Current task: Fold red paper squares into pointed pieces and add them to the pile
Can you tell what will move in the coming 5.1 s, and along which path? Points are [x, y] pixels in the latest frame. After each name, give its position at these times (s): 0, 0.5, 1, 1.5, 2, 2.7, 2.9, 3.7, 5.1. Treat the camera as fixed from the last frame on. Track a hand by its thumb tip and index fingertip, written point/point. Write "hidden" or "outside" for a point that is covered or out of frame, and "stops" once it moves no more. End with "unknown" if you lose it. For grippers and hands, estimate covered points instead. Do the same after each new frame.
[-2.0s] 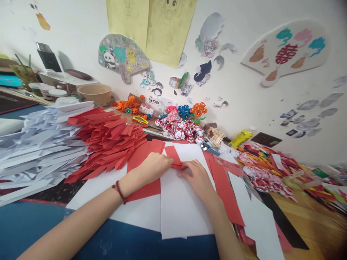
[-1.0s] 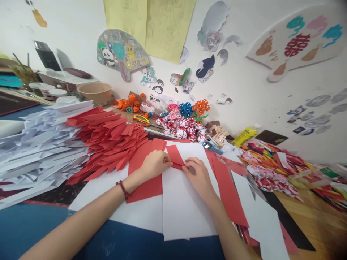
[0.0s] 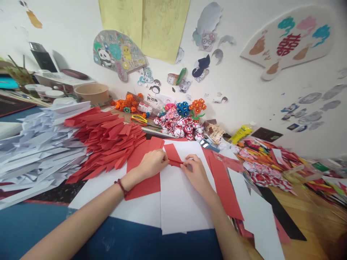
left hand: [166, 160]/[164, 163] [167, 159]/[164, 162] [167, 160]/[164, 161] [174, 167]/[177, 167] [166, 162]/[166, 166] [164, 161]/[164, 166] [163, 160]/[167, 165] [170, 161]/[170, 160] [175, 165]/[172, 165]
right hand: [184, 164]/[183, 168] [184, 164]/[183, 168] [184, 165]/[185, 166] [185, 165]/[185, 163] [186, 166]/[186, 165] [184, 166]/[187, 158] [186, 167]/[187, 160] [181, 163]/[180, 162] [181, 164]/[178, 167]

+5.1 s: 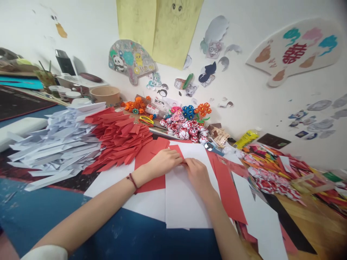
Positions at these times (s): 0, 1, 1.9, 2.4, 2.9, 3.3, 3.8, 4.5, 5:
folded red paper strip: [183, 163] [161, 146] hidden hidden hidden hidden hidden hidden hidden
left hand: [180, 163]/[177, 164] [156, 144]/[156, 146] [110, 121]/[105, 124] [136, 138]/[132, 139] [130, 138]/[131, 142] [130, 139]/[131, 143] [122, 129]/[121, 130] [101, 116]/[101, 119] [103, 116]/[102, 123]
right hand: [185, 163]/[183, 166] [194, 157]/[188, 156] [188, 162]/[183, 162] [188, 162]/[183, 163] [188, 162]/[182, 163] [188, 163]/[182, 164] [187, 164]/[181, 164] stops

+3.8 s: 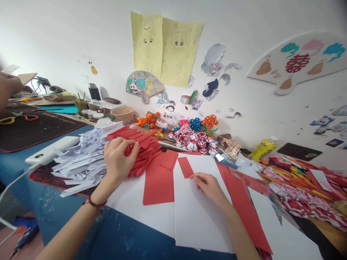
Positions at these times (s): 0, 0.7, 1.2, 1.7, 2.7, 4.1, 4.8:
left hand: [136, 144]/[135, 145] [120, 135]/[120, 137] [122, 135]/[121, 140] [138, 167]/[132, 170] [137, 171]/[133, 172] [130, 178]/[140, 163] [141, 164]/[150, 152]

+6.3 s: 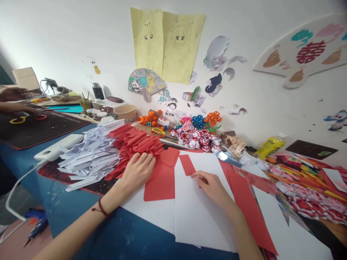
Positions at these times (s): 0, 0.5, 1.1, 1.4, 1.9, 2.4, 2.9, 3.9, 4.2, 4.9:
left hand: [151, 162]/[154, 161] [160, 172]/[164, 167] [153, 162]/[160, 153] [153, 162]/[160, 155] [151, 162]/[158, 153] [153, 164]/[160, 156] [151, 164]/[158, 156] [162, 180]/[163, 178] [181, 174]/[179, 171] [193, 176]/[191, 167]
right hand: [199, 178]/[192, 178] [199, 178]/[192, 178] [200, 180]/[193, 179] [200, 179]/[193, 179] [199, 179]/[193, 179] [199, 179]/[193, 179] [199, 179]/[193, 179] [199, 179]/[192, 177] [199, 178]/[192, 177] [200, 162]/[197, 165]

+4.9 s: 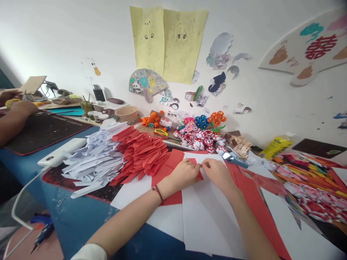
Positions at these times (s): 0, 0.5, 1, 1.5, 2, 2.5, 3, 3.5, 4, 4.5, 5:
small red paper rectangle: [195, 169] [198, 172] [198, 174] [194, 161] [198, 152] [197, 159] [203, 154] [199, 158] [197, 162] [194, 163] [194, 164]
left hand: [199, 179]/[197, 170] [201, 179]/[196, 169] [198, 172]/[198, 171] [196, 154]/[196, 154] [198, 155]/[195, 159] [193, 158]/[192, 157] [197, 162]/[203, 154] [199, 159]/[196, 160] [197, 154]/[198, 155] stops
right hand: [206, 165]/[203, 168] [205, 164]/[201, 161] [207, 164]/[201, 161] [201, 159]/[195, 155] [203, 158]/[202, 158] [199, 158]/[197, 164] [203, 155]/[198, 160] [202, 155]/[202, 160] [200, 158]/[201, 165] [197, 159]/[197, 167] [199, 159]/[199, 170]

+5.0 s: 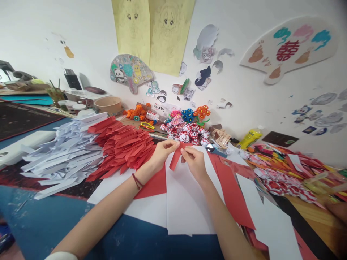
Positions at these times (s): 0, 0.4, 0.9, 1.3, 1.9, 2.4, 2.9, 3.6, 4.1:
left hand: [180, 144]/[180, 147] [180, 144]/[179, 148] [179, 143]/[178, 149] [180, 144]/[179, 148] [180, 144]/[180, 145] [180, 144]/[181, 144] [185, 149]/[184, 149] [188, 151]/[187, 154] [181, 144]/[180, 146]
right hand: [182, 149]/[183, 160] [182, 150]/[182, 162] [180, 150]/[181, 158] [182, 149]/[181, 153] [182, 150]/[182, 152] [183, 149]/[182, 151] [188, 147]/[186, 147] [188, 147]/[186, 146] [186, 148]/[183, 149]

